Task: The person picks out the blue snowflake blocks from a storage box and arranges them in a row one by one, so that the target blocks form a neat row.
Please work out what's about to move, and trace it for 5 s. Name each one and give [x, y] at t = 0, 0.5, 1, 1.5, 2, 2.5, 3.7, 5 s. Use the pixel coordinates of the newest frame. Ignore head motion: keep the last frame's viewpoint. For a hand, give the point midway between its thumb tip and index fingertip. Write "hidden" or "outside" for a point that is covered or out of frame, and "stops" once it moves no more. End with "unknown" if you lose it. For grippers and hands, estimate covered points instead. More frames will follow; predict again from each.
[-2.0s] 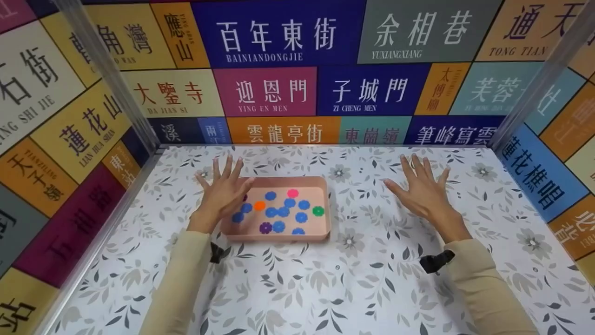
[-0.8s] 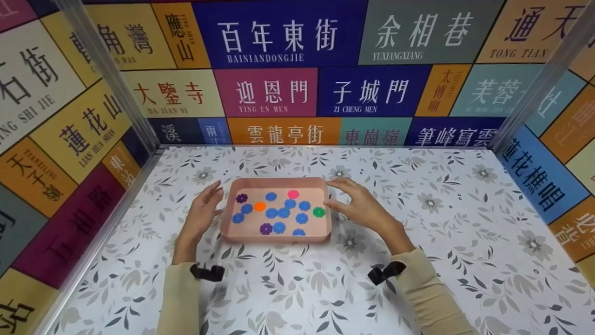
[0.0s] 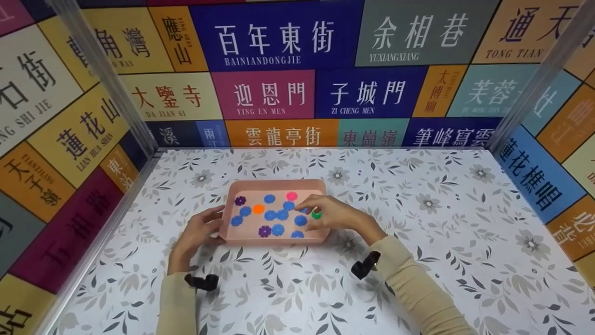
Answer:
blue snowflake block: [297, 235] [297, 235] [297, 235] [295, 234] [294, 229] [293, 224] [326, 190] [341, 199]
right hand: [305, 214] [304, 227] [304, 229] [302, 229] [302, 225] [301, 222] [332, 188] [348, 197]

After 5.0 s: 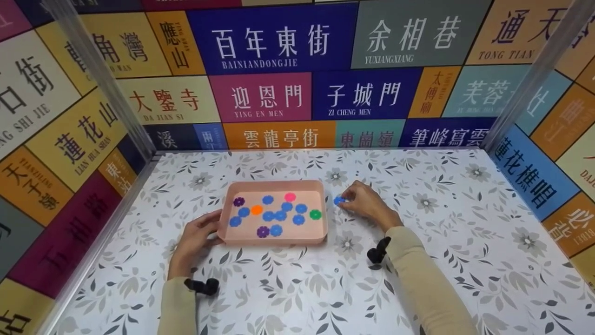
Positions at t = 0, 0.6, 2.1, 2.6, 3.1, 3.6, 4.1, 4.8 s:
blue snowflake block: [276, 231] [276, 231] [276, 231] [276, 231] [275, 231] [275, 231] [278, 228] [287, 209]
right hand: [346, 198] [338, 187] [285, 210] [281, 221] [280, 226] [280, 228] [283, 225] [296, 206]

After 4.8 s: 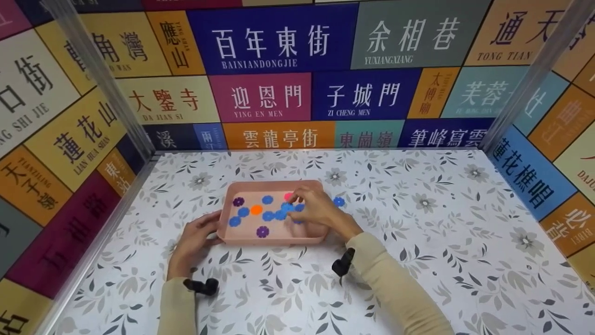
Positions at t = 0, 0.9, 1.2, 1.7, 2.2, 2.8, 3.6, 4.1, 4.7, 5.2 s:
blue snowflake block: [287, 209] [324, 189] [336, 189] [349, 193] [351, 199] hidden hidden [350, 201] stops
right hand: [296, 206] [330, 187] [341, 186] [354, 191] [357, 196] [348, 190] [310, 199] [301, 212] [302, 216] [304, 216]

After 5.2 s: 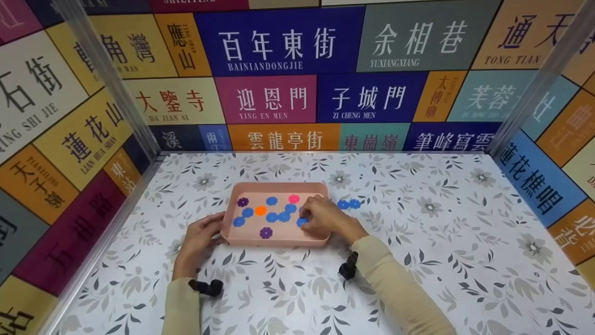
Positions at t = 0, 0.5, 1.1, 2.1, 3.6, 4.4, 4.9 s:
blue snowflake block: [302, 221] [302, 220] [315, 203] [352, 197] hidden hidden [366, 205]
right hand: [307, 219] [306, 217] [320, 201] [357, 194] [364, 192] [325, 189] [311, 199]

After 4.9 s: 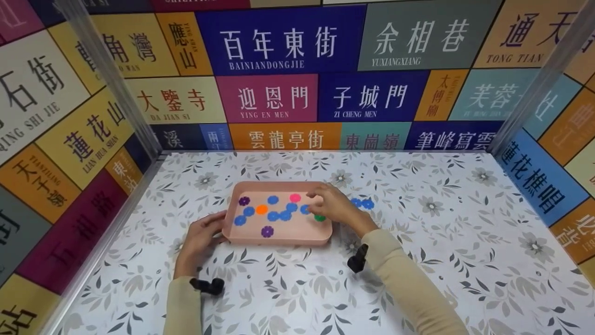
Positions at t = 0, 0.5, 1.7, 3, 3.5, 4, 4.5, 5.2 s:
blue snowflake block: [305, 209] [305, 209] [306, 209] [341, 191] [372, 194] [382, 200] [381, 204] [380, 205]
right hand: [313, 198] [310, 203] [311, 207] [346, 188] [376, 191] [386, 198] [385, 201] [364, 182]

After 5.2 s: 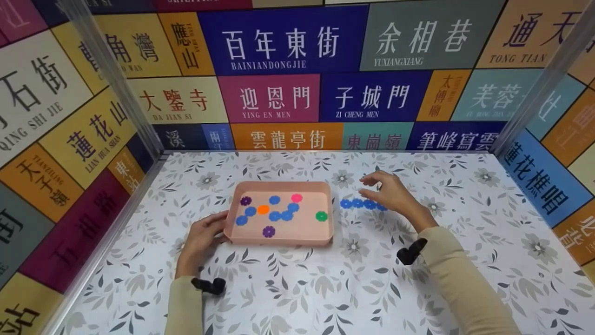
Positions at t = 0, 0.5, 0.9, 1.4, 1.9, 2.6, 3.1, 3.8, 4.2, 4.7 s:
blue snowflake block: [293, 207] [293, 207] [293, 207] [293, 207] [293, 207] [293, 207] [293, 208] [294, 209] [295, 208] [305, 195]
right hand: [365, 183] [334, 181] [313, 187] [302, 197] [299, 200] [297, 204] [298, 205] [298, 207] [300, 206] [310, 193]

